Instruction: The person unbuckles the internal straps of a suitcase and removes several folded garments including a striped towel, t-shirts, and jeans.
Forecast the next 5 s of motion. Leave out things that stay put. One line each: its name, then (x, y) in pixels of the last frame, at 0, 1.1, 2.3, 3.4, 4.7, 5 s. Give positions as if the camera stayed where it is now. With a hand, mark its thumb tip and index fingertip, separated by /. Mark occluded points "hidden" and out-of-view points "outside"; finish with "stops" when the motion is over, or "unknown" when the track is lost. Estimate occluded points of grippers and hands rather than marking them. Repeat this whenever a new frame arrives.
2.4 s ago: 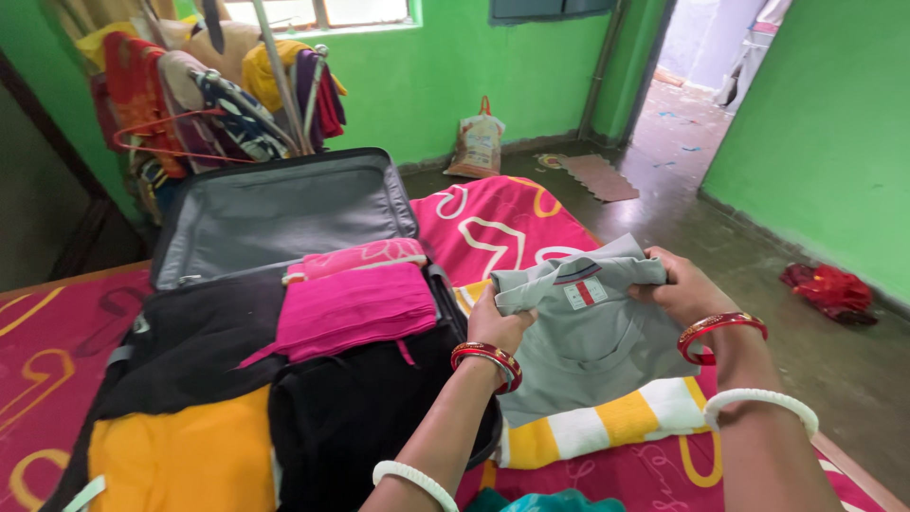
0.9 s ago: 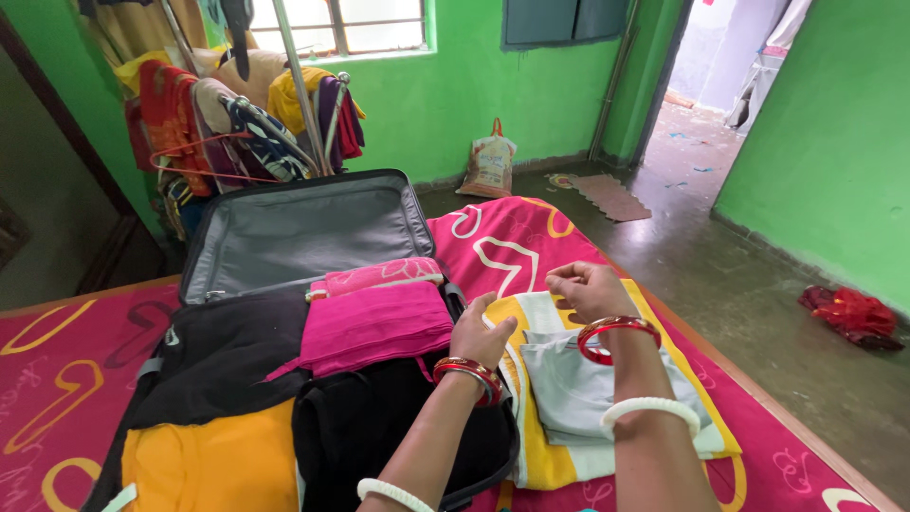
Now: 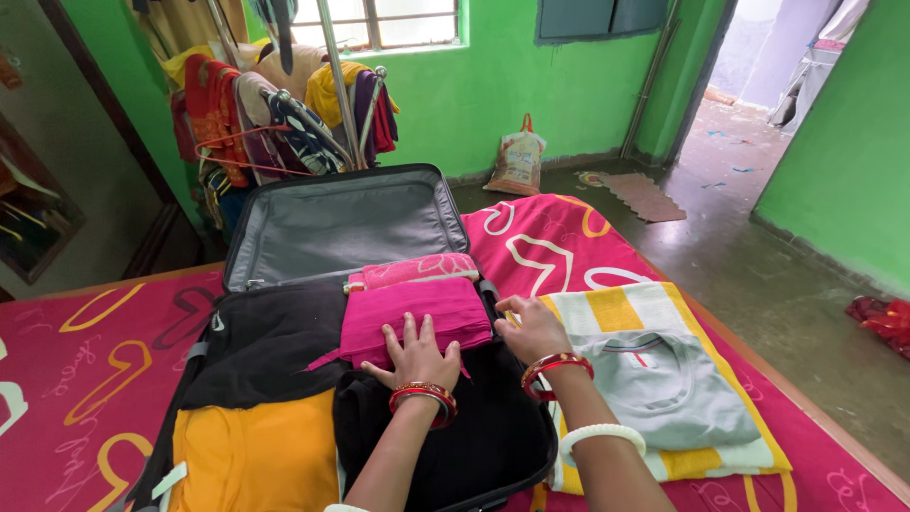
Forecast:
magenta folded cloth: (415, 316) (410, 320) (420, 318) (438, 327) (652, 338) (660, 350)
left hand: (455, 347)/(425, 315) (376, 322)/(346, 336) (392, 336)/(362, 322) (407, 332)/(375, 339) (604, 354)/(573, 332) (618, 372)/(588, 335)
right hand: (496, 322)/(502, 307) (468, 314)/(469, 306) (485, 289)/(464, 303) (494, 309)/(489, 301) (714, 349)/(738, 323) (726, 357)/(758, 326)

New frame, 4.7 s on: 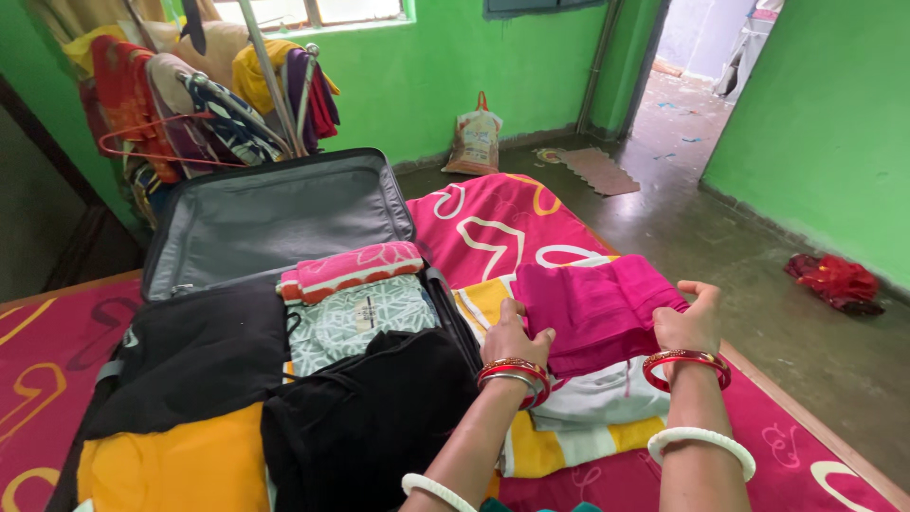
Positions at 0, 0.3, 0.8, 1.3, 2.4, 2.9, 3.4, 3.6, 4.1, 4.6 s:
magenta folded cloth: (597, 313) (608, 323) (602, 352) stops
left hand: (553, 333)/(521, 312) (569, 349)/(538, 313) (577, 346)/(546, 303) (519, 331)/(495, 295) (415, 387)/(385, 328) (415, 392)/(377, 332) (386, 403)/(351, 332) (386, 403)/(349, 329) (394, 396)/(332, 327) (396, 388)/(301, 348)
right hand: (662, 316)/(684, 287) (674, 322)/(704, 287) (637, 311)/(632, 282) (552, 308)/(553, 283) (461, 352)/(472, 317) (448, 367)/(468, 315) (442, 378)/(467, 324) (431, 393)/(437, 350) (434, 365)/(432, 340) (472, 323)/(480, 301)

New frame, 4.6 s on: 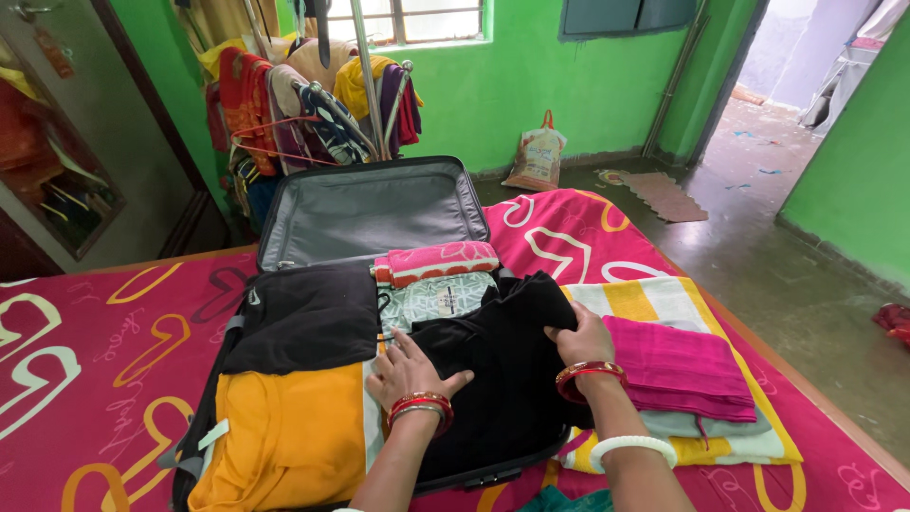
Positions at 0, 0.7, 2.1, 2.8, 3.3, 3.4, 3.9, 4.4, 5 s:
black t-shirt: (498, 375) (491, 377) (510, 353) (634, 343) (675, 345) (672, 367) (682, 378) stops
left hand: (471, 378)/(391, 330) (471, 387)/(423, 380) (482, 370)/(454, 341) (583, 359)/(548, 325) (635, 362)/(585, 317) (645, 366)/(592, 317) (631, 373)/(604, 339) (584, 344)/(570, 320) (541, 343)/(529, 326)
right hand: (547, 329)/(555, 310) (534, 356)/(554, 324) (563, 322)/(576, 296) (682, 327)/(699, 300) (733, 336)/(754, 301) (736, 338)/(757, 298) (655, 354)/(650, 330) (623, 345)/(619, 322) (554, 342)/(552, 323)

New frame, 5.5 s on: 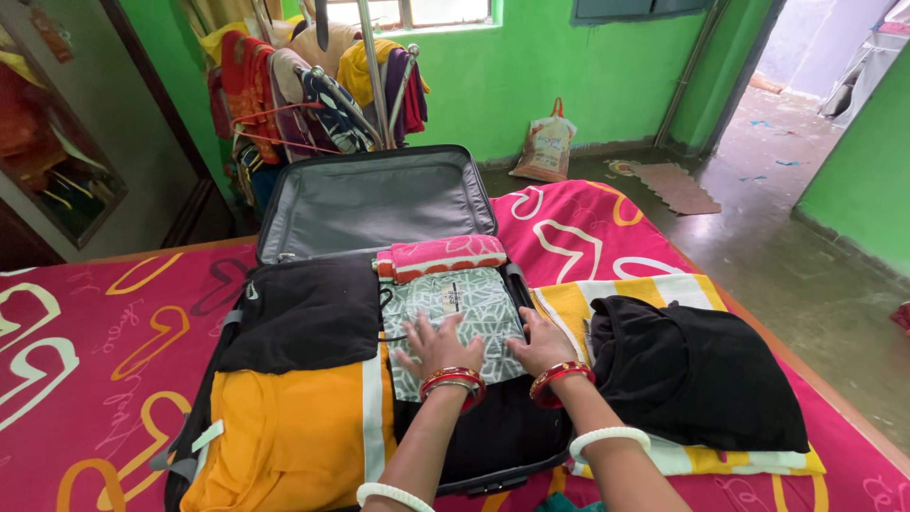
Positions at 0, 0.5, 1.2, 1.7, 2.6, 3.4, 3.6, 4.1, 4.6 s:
green and white patterned shirt: (452, 327) (452, 329) (454, 321) (475, 329) (474, 341) (455, 314) (471, 308) (519, 302) (592, 300)
rolled pink towel with red and green dots: (442, 257) (442, 257) (442, 257) (442, 257) (442, 257) (466, 232) (439, 236) (442, 237) (451, 242)
left hand: (477, 341)/(458, 319) (454, 336)/(407, 315) (448, 336)/(406, 319) (439, 325)/(402, 327) (462, 344)/(416, 344) (461, 359)/(434, 344) (464, 357)/(442, 337) (484, 344)/(471, 321) (545, 330)/(530, 303)
right hand: (508, 341)/(523, 307) (495, 331)/(521, 314) (503, 313)/(519, 318) (530, 296)/(521, 301) (515, 325)/(530, 313) (494, 320)/(472, 277) (512, 309)/(503, 269) (559, 296)/(565, 261) (635, 294)/(641, 269)

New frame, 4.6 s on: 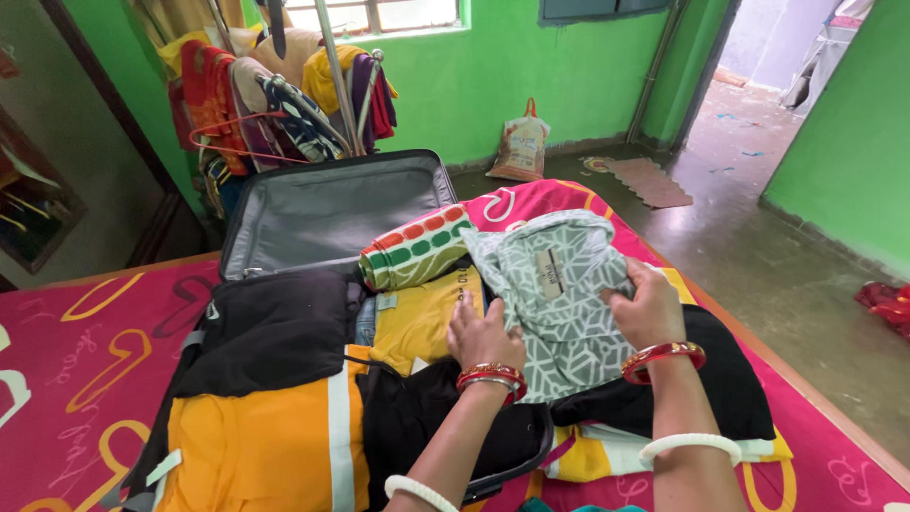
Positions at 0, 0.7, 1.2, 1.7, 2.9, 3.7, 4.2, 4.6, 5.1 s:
green and white patterned shirt: (557, 302) (642, 312) (644, 350) stops
black garment with white label: (424, 424) (424, 424) (424, 424) (424, 424) (424, 424) (421, 469) (424, 464) (418, 478) (415, 472)
left hand: (517, 332)/(501, 306) (610, 349)/(586, 316) (602, 371)/(567, 328) (593, 369)/(566, 330) (451, 373)/(449, 355) (434, 402)/(379, 379) (423, 399)/(359, 396) (410, 397)/(360, 400) (421, 416)/(385, 395)
right hand: (602, 291)/(608, 265) (697, 304)/(721, 267) (621, 347)/(623, 320) (618, 337)/(623, 312) (523, 361)/(525, 344) (502, 387)/(519, 355) (501, 394)/(524, 353) (492, 415)/(523, 387) (493, 414)/(517, 379)

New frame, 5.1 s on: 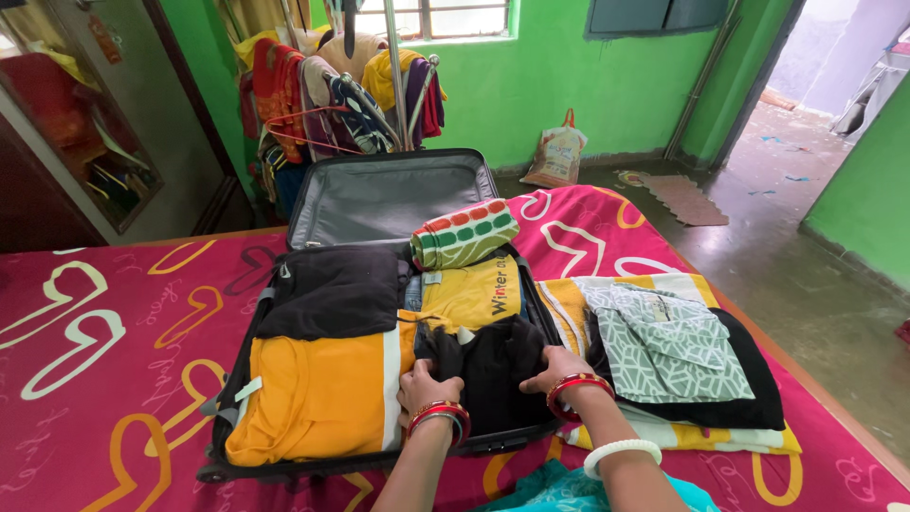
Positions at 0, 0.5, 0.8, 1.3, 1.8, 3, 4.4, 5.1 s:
black garment with white label: (489, 374) (487, 375) (485, 375) (486, 373) (488, 373) (509, 360) (716, 379) (775, 431)
left hand: (459, 383)/(428, 363) (460, 390)/(447, 376) (455, 389)/(443, 377) (460, 383)/(450, 376) (453, 396)/(445, 384) (477, 377)/(468, 361) (664, 390)/(653, 372) (703, 413)/(665, 392)
right hand: (524, 389)/(547, 362) (516, 390)/(538, 357) (521, 391)/(534, 355) (522, 378)/(535, 346) (523, 391)/(544, 360) (556, 363)/(557, 344) (762, 390)/(783, 363) (818, 437)/(842, 409)

